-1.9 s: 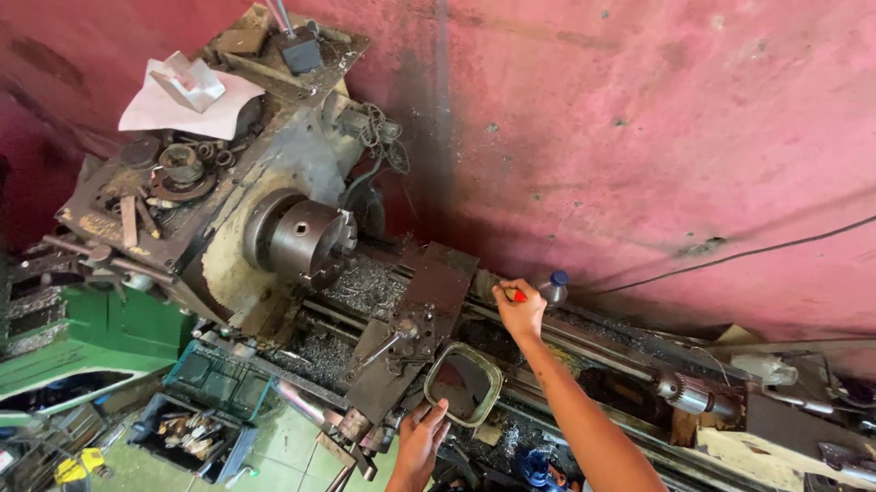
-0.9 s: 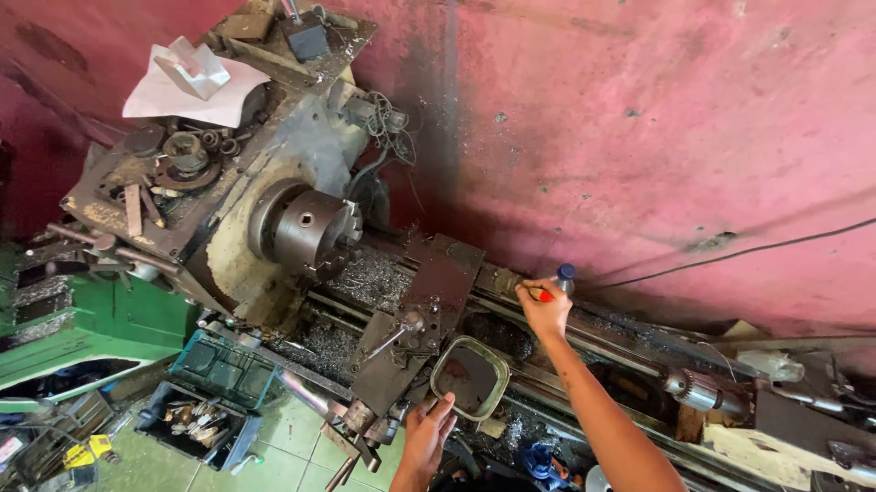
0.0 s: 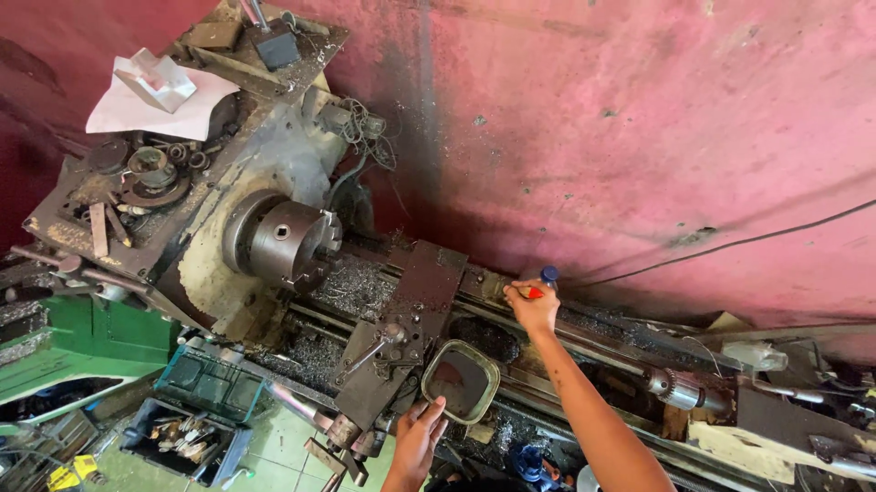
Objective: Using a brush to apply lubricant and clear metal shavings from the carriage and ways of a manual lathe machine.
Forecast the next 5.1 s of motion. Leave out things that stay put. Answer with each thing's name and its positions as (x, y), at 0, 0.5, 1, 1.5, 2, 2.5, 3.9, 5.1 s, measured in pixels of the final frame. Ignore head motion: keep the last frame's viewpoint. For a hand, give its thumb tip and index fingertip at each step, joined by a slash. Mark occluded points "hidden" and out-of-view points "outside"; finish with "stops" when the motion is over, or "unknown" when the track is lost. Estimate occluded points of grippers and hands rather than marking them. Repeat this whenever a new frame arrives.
red-tipped paintbrush: (515, 290) (513, 291) (493, 287) (492, 282) (504, 289) (511, 286) (491, 284) (512, 284)
right hand: (509, 285)/(513, 285) (507, 289)/(509, 288) (492, 288)/(493, 284) (486, 280)/(489, 278) (501, 288)/(503, 285) (508, 283)/(511, 281) (486, 281)/(490, 281) (510, 280)/(511, 279)

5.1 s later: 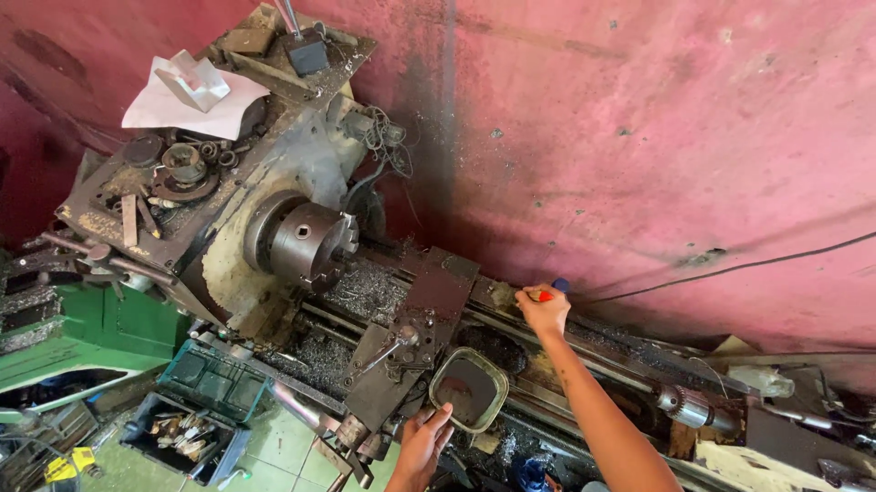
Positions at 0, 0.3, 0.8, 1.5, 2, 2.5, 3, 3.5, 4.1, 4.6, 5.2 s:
red-tipped paintbrush: (523, 295) (521, 291) (500, 292) (509, 300) (521, 303) (516, 300) (519, 296) (517, 293) (505, 295) (504, 299) (518, 309)
right hand: (521, 291)/(522, 291) (516, 287)/(519, 287) (497, 287)/(499, 285) (507, 298)/(509, 297) (520, 300)/(522, 298) (514, 295)/(517, 294) (516, 292)/(519, 292) (513, 288)/(516, 287) (500, 292)/(503, 290) (498, 291)/(502, 290) (515, 305)/(517, 303)

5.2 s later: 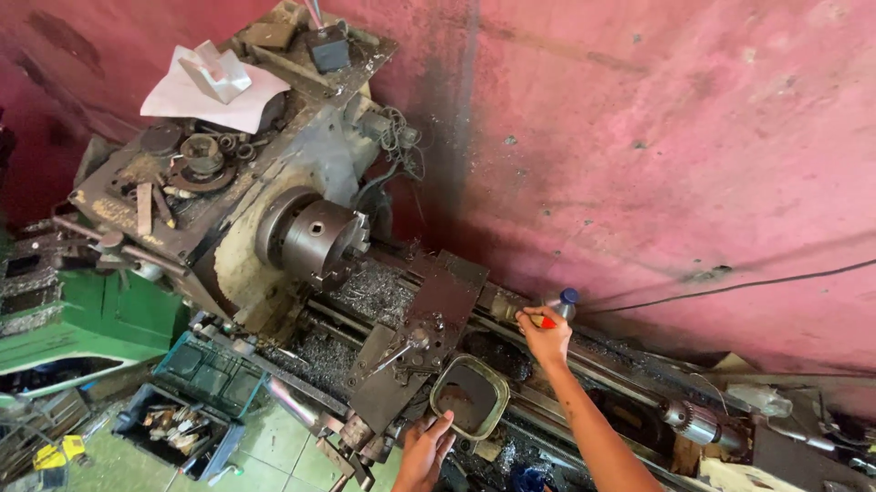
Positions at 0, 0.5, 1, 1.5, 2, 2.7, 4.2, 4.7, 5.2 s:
red-tipped paintbrush: (524, 316) (522, 313) (526, 313) (526, 310) (535, 362) (539, 433) (537, 306) stops
square oil container: (469, 396) (467, 396) (471, 401) (471, 406) (479, 405) (515, 415) (491, 401) (488, 403) (497, 405)
left hand: (448, 410)/(442, 410) (445, 408)/(433, 415) (448, 414)/(431, 420) (449, 424)/(432, 431) (463, 431)/(457, 424) (498, 430)/(496, 428) (471, 420)/(457, 424) (469, 424)/(455, 426) (476, 424)/(463, 423)
right hand: (521, 311)/(523, 310) (520, 311)/(523, 310) (521, 307)/(525, 306) (521, 305)/(524, 305) (528, 363)/(528, 355) (526, 432)/(526, 425) (533, 303)/(536, 303) (536, 296)/(539, 296) (536, 303)/(539, 303)

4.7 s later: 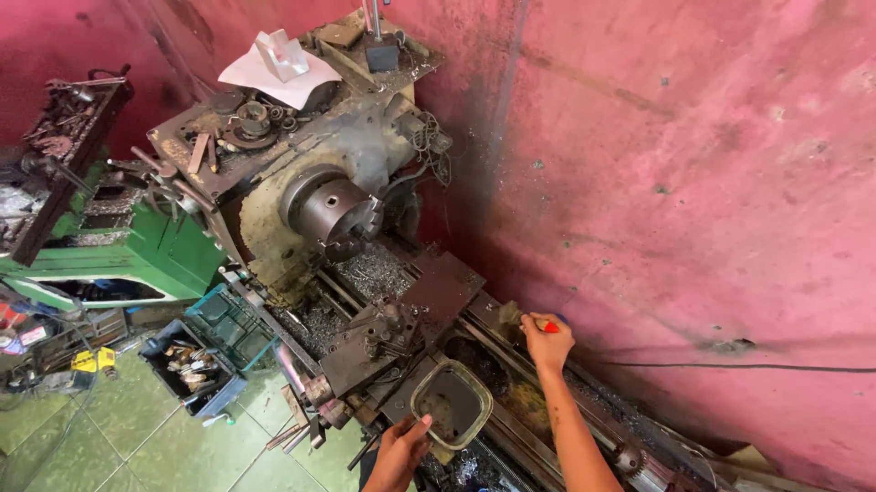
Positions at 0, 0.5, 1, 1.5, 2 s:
left hand: (426, 416)/(416, 418) (431, 416)/(423, 416) (422, 413)/(410, 414) (417, 412)/(401, 419) (416, 416)/(398, 423)

